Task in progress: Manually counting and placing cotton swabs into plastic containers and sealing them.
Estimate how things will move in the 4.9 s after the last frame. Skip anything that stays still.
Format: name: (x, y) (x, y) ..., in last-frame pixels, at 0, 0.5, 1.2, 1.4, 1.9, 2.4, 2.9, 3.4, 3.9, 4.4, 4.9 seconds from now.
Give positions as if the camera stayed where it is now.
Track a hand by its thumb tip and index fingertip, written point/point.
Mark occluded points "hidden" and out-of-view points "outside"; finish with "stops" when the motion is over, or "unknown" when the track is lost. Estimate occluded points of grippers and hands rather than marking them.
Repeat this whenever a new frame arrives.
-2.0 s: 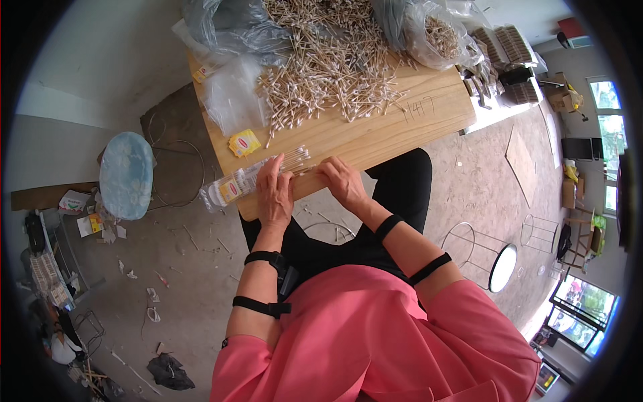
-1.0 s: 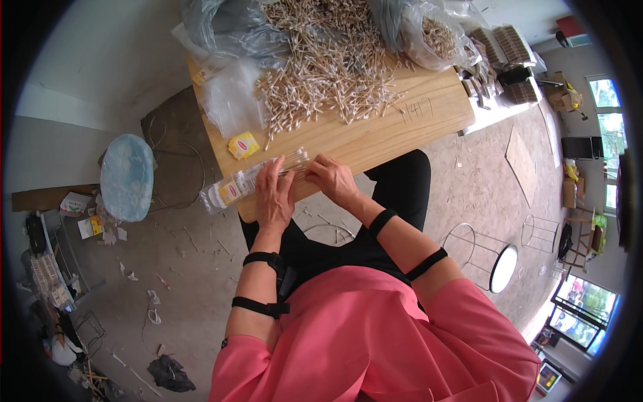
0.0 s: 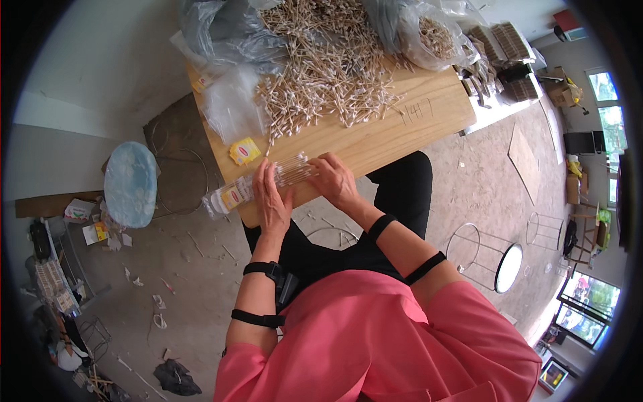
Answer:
bunch of wooden cotton swabs: (291, 170) (282, 168) (278, 175) (277, 172) (277, 173) (276, 174) (258, 184) (250, 186) (250, 186) (255, 183) (250, 186)
left hand: (289, 185)/(273, 162) (273, 168)/(263, 153) (273, 200)/(257, 180) (301, 209)/(278, 181) (297, 201)/(276, 162) (266, 210)/(233, 180) (265, 209)/(230, 181) (263, 211)/(231, 183) (270, 215)/(231, 182) (237, 199)/(210, 182) (212, 188)/(220, 194)
right hand: (310, 178)/(309, 164) (296, 160)/(289, 150) (293, 188)/(285, 154) (289, 185)/(282, 155) (291, 181)/(282, 156) (289, 181)/(284, 155) (273, 189)/(263, 166) (267, 193)/(255, 169) (268, 195)/(255, 170) (276, 175)/(269, 156) (262, 176)/(248, 162)

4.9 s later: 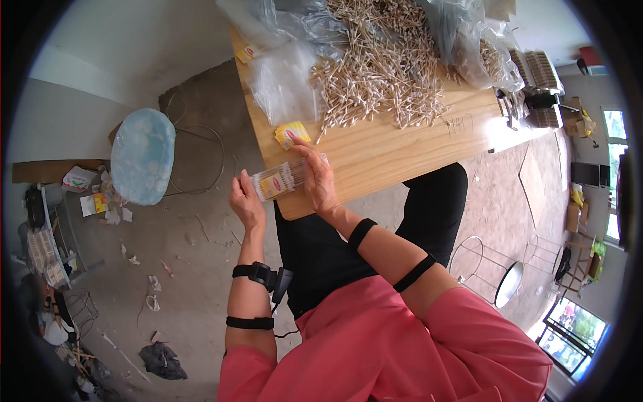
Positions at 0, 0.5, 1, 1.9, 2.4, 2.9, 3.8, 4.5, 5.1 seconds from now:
bunch of wooden cotton swabs: (295, 174) (273, 184) stops
left hand: (244, 171)/(250, 179) (231, 180)/(230, 180) (314, 195)/(313, 180) (345, 170)/(345, 163) (351, 169)/(349, 164) (350, 168)/(347, 164) (350, 171)/(350, 160) stops
right hand: (305, 165)/(294, 148) (295, 159)/(293, 144) (369, 148)/(370, 143) (343, 139)/(349, 134) (379, 148)/(380, 143) (363, 155)/(364, 152) (368, 148)/(368, 144) (378, 151)/(381, 148) (374, 148)/(376, 142)

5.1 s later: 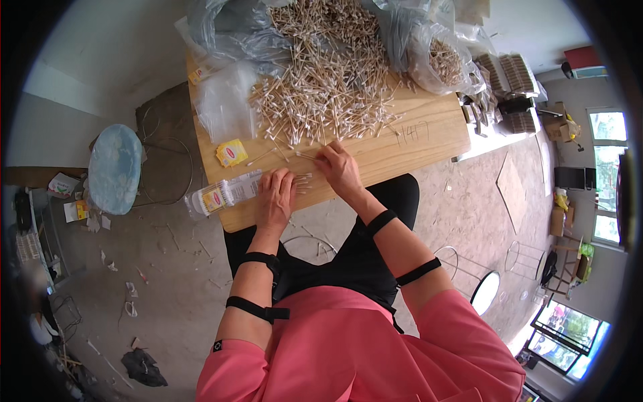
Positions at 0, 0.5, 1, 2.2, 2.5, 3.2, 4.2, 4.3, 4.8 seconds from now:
left hand: (292, 185)/(293, 174) (293, 188)/(293, 172) (296, 188)/(295, 175) (292, 187)/(291, 170) (295, 187)/(293, 169) (293, 186)/(293, 168) (294, 186)/(292, 168) (299, 187)/(288, 162) (272, 175)/(250, 154)
right hand: (316, 162)/(319, 156) (282, 156)/(285, 154) (286, 160)/(288, 156) (275, 141)/(288, 137) (299, 153)/(303, 149) (315, 160)/(317, 158) (309, 160)/(310, 159) (304, 159)/(305, 157) (322, 167)/(320, 156)

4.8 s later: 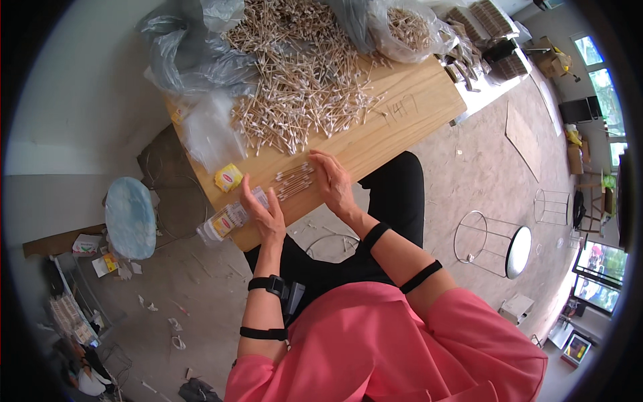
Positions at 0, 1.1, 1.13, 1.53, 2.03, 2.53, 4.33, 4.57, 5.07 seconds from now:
bunch of wooden cotton swabs: (293, 181) (292, 187) (292, 186) (299, 184) (289, 183) (271, 191) (270, 191) (266, 195) (249, 205)
left hand: (272, 189)/(246, 175) (294, 203)/(284, 177) (291, 200)/(278, 176) (301, 204)/(288, 175) (272, 177)/(260, 161) (255, 188)/(246, 172) (254, 227)/(215, 210) (257, 231)/(220, 209) unknown
right hand: (318, 168)/(313, 158) (307, 188)/(294, 171) (307, 186)/(296, 168) (315, 177)/(303, 161) (303, 171)/(292, 157) (285, 175)/(272, 167) (283, 195)/(270, 172) (280, 198)/(267, 174) (260, 212)/(248, 189)

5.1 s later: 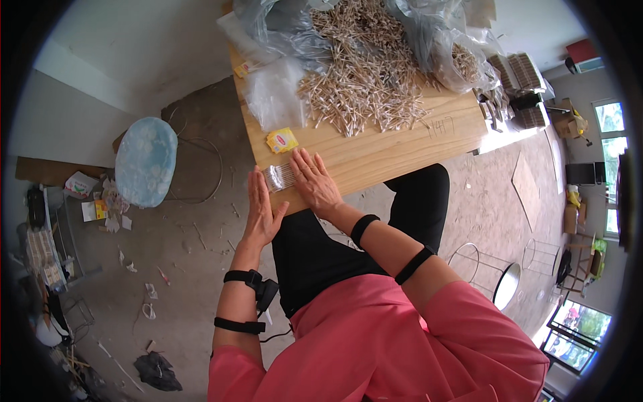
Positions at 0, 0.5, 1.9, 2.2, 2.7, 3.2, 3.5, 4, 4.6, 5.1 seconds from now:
bunch of wooden cotton swabs: (288, 175) (279, 177) (267, 182) (265, 186) (260, 187) (255, 190) stops
right hand: (297, 184)/(292, 159) (290, 188)/(284, 162) (277, 166)/(266, 159) (277, 170)/(266, 159) (272, 169)/(261, 161) (273, 172)/(265, 154) (290, 187)/(285, 170) (277, 185)/(273, 167) stops

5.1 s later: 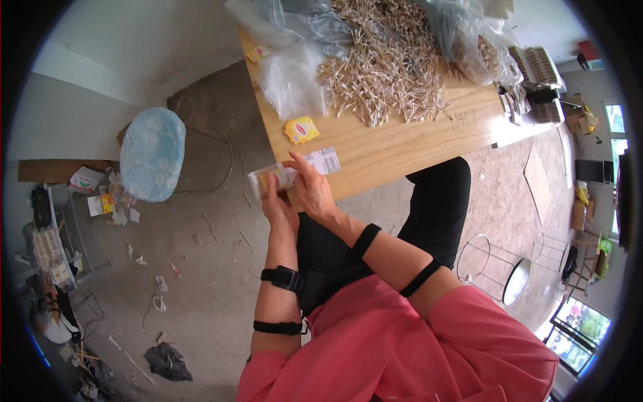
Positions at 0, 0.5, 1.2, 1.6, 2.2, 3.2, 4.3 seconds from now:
small clear plastic bag with yellow label: (272, 179) (266, 179) (266, 181) (270, 179) (268, 180) (267, 181) (243, 194)
bunch of wooden cotton swabs: (269, 180) (264, 180) (264, 182) (270, 179) (268, 180) (265, 183) (241, 195)
left hand: (266, 174)/(274, 170) (265, 173)/(276, 168) (266, 176)/(279, 169) (244, 184)/(245, 168) (257, 177)/(252, 169) (262, 175)/(271, 163) (232, 192)/(236, 181)
right hand: (297, 176)/(291, 152) (299, 195)/(293, 173) (289, 196)/(285, 166) (292, 194)/(289, 161) (292, 190)/(286, 162) (287, 177)/(292, 157) (337, 203)/(335, 193)

